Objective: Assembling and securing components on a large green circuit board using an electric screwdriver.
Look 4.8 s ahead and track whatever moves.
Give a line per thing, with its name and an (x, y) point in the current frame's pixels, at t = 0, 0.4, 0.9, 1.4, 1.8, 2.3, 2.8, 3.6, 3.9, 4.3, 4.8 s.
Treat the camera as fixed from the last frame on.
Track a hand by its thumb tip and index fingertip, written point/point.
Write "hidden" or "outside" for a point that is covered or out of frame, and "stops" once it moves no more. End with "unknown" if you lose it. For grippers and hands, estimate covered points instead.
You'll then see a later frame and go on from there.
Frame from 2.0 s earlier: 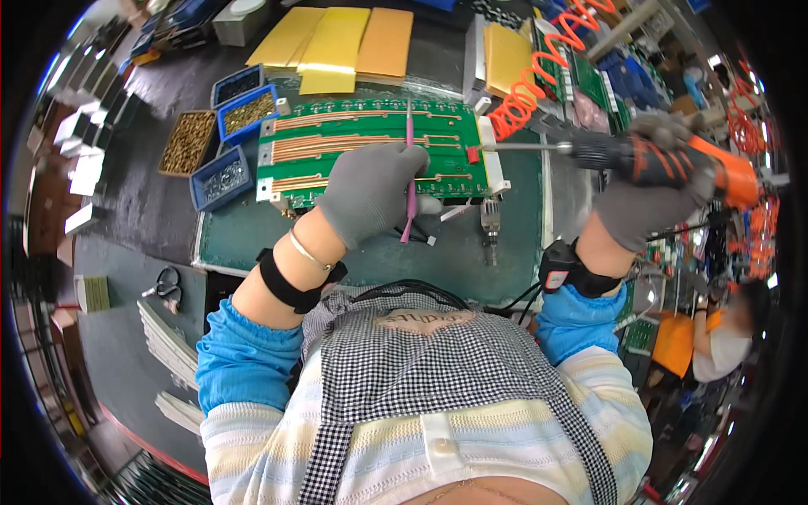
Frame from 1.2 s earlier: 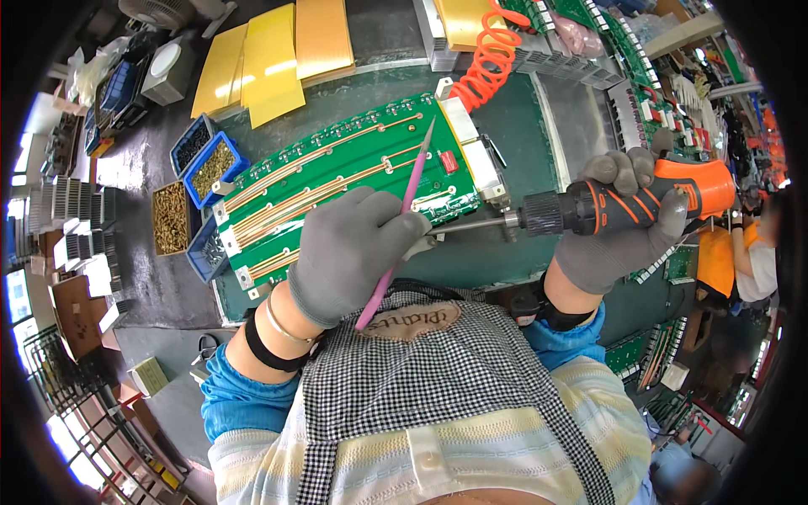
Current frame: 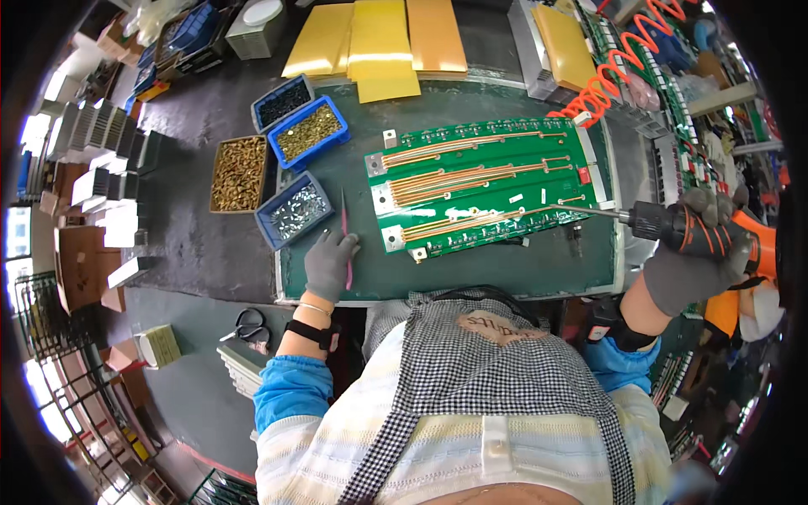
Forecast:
orange and black electric screwdriver: (694, 231) (676, 199) (686, 203) (671, 153) (678, 186) (710, 265) (714, 238) (639, 143) (648, 159) (629, 140) (608, 122)
left hand: (356, 249)/(354, 240) (325, 228)/(325, 202) (269, 166)/(273, 156) (295, 142)/(318, 133) (272, 133)/(281, 123) (330, 132)/(315, 128) (297, 117)/(301, 115) (341, 130)/(373, 147) (358, 141)/(386, 160) (404, 173)/(396, 168) (404, 160)/(405, 158)
right hand: (744, 248)/(736, 189) (737, 217)/(719, 151) (737, 231)/(715, 177) (757, 190)/(725, 98) (753, 215)/(729, 142) (754, 320)/(761, 256) (754, 267)/(757, 204) (722, 152)/(686, 54) (725, 169)/(693, 71) (686, 114)/(667, 87) (663, 91)/(638, 74)

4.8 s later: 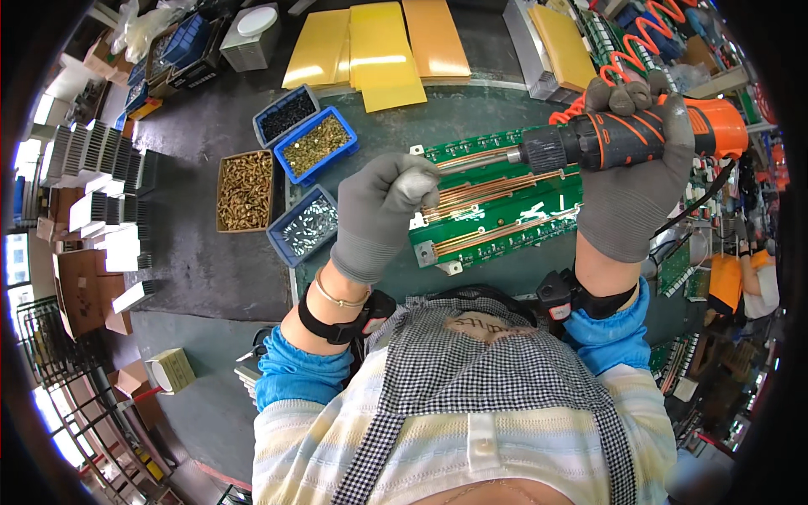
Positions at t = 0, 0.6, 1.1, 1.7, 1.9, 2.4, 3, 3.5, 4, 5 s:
orange and black electric screwdriver: (627, 138) (647, 126) (618, 86) (574, 48) (571, 65) (705, 118) (701, 176) (690, 165) (740, 215) (640, 115)
left hand: (436, 178)/(432, 173) (407, 164)/(387, 137) (435, 163)/(422, 153) (437, 163)/(427, 150) (438, 164)/(426, 151) (373, 142)/(389, 129) (422, 134)/(449, 150) (465, 171)/(465, 160) (387, 180)/(408, 145) (606, 230)/(606, 206)
right hand: (678, 110)/(654, 92) (696, 108)/(669, 75) (639, 65)/(610, 57) (592, 72)/(533, 43) (617, 121)/outside unknown

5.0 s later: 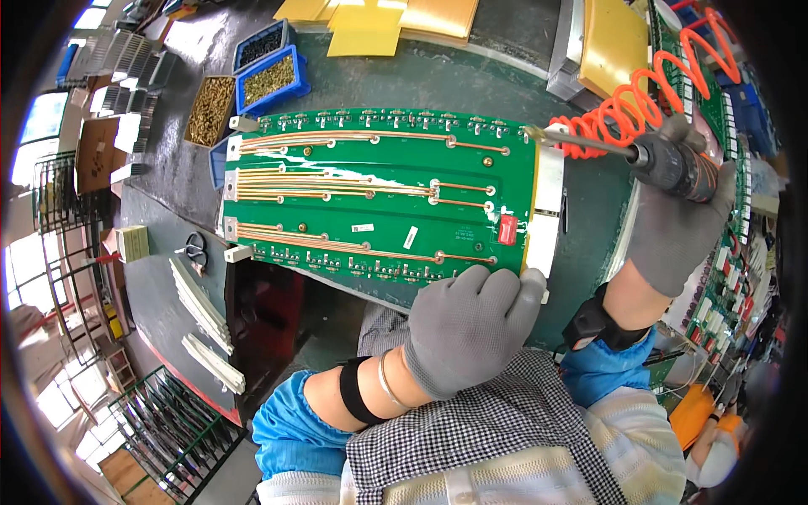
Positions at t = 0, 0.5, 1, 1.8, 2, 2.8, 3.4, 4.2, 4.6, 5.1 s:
orange and black electric screwdriver: (678, 169) (606, 151) (618, 143) (737, 315) (710, 390) outside outside (733, 413) (640, 496) (209, 417)
green circuit board and heat sink assembly: (391, 196) (381, 189) (374, 190) (374, 180) stops
left hand: (517, 307)/(529, 276) (531, 291)/(520, 284) (522, 302)/(504, 304) (527, 286)/(511, 292) (528, 284)/(513, 287) (537, 287)/(534, 276) (536, 294)/(536, 274) (271, 239)/(277, 223) (261, 220)/(271, 209) (250, 207)/(269, 206)
right hand: (731, 169)/(698, 144) (695, 144)/(621, 89) (708, 139)/(636, 92) unknown

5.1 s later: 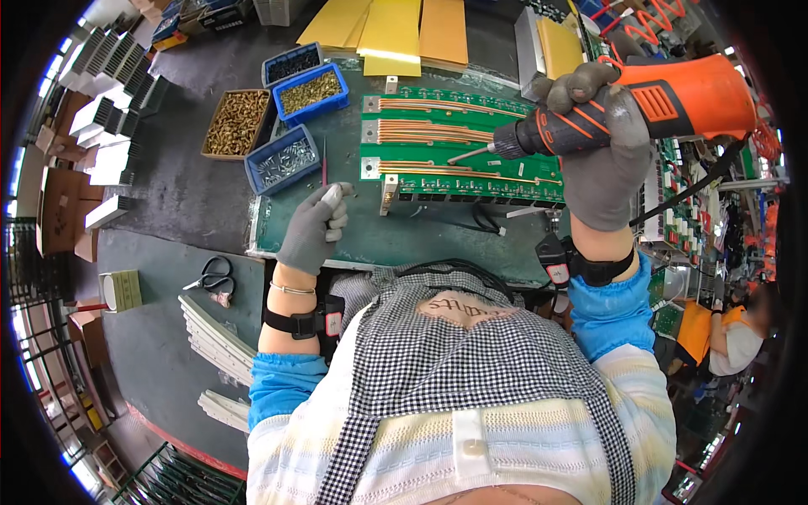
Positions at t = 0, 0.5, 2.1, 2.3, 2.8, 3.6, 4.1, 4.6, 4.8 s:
orange and black electric screwdriver: (615, 114) (610, 97) (680, 114) (678, 114) (677, 109) (658, 67) (762, 208) (599, 230) (604, 236)
left hand: (334, 188)/(350, 190) (390, 190)/(386, 163) (392, 181)/(388, 182) (391, 181)/(385, 180) (389, 184)/(384, 183) (387, 183)/(385, 183) (385, 177)/(386, 174) (305, 190)/(316, 197) (354, 213)/(367, 224)
right hand: (624, 99)/(595, 78) (610, 75)/(593, 57) (671, 101)/(674, 89) (670, 99)/(677, 78) (665, 96)/(664, 85) (649, 71)/(629, 16) (760, 201)/(762, 189) (606, 221)/(597, 216) (616, 185)/(608, 180)

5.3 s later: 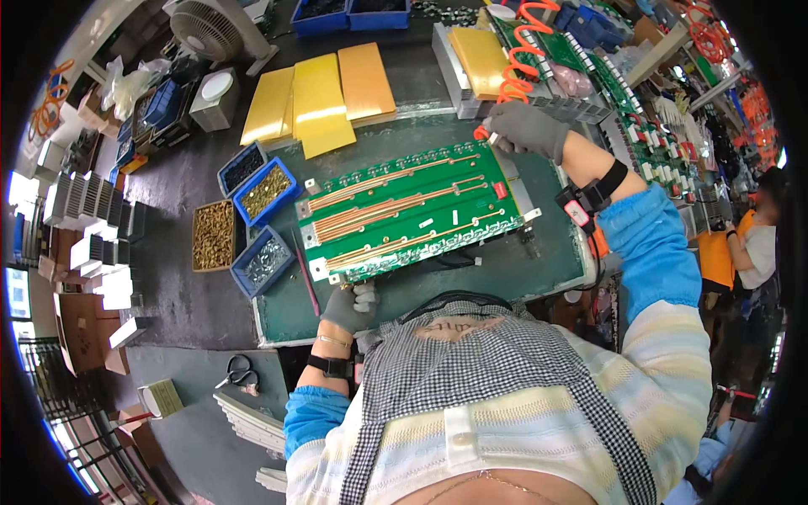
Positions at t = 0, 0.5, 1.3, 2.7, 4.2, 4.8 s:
green circuit board and heat sink assembly: (410, 212) (402, 188) (436, 211) (443, 258) stops
green circuit board with black cables: hidden hidden hidden (638, 366) (492, 158) (486, 155)
left hand: (359, 277)/(353, 282) (282, 192)/(299, 203) (312, 205)/(314, 189) (514, 166)/(505, 153) (553, 264)/(549, 254) (480, 212)/(469, 215)
right hand: (484, 122)/(487, 132) (537, 142)/(531, 147) (516, 237)/(509, 234) (619, 382)/(619, 379) (577, 209)/(561, 186) (533, 193)/(502, 176)

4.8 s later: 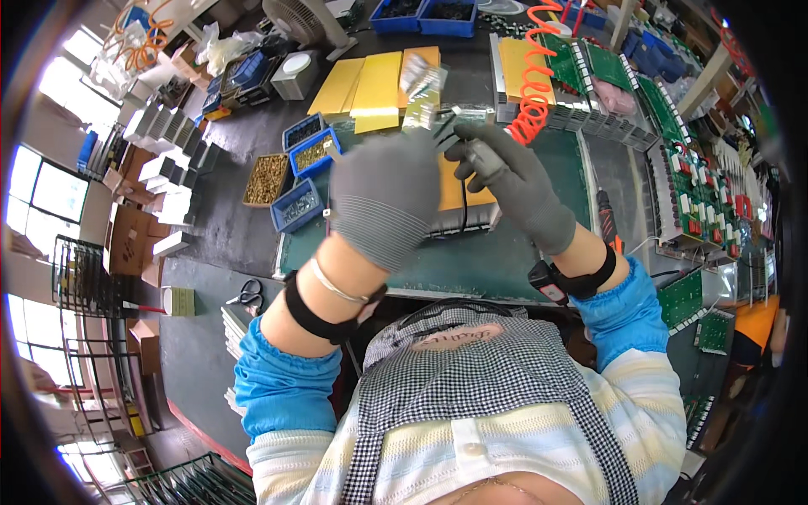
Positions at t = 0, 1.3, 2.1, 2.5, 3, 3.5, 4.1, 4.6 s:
green circuit board with black cables: (432, 114) (586, 92) (491, 128) (443, 126) (437, 147) (433, 165) (438, 173) (455, 188)
left hand: (421, 158)/(412, 159) (460, 139)/(444, 141) (358, 175)/(350, 190) (362, 191)/(354, 208) (373, 195)/(360, 214) (390, 190)/(377, 207) (331, 151)/(336, 138) (366, 153)/(380, 146)
right hand: (472, 148)/(460, 139) (694, 113)/(670, 99) (565, 68)/(551, 78) (490, 68)/(490, 86) (490, 92)/(484, 105) (498, 114)/(499, 129) (497, 109)/(498, 126) (522, 120)/(517, 118)

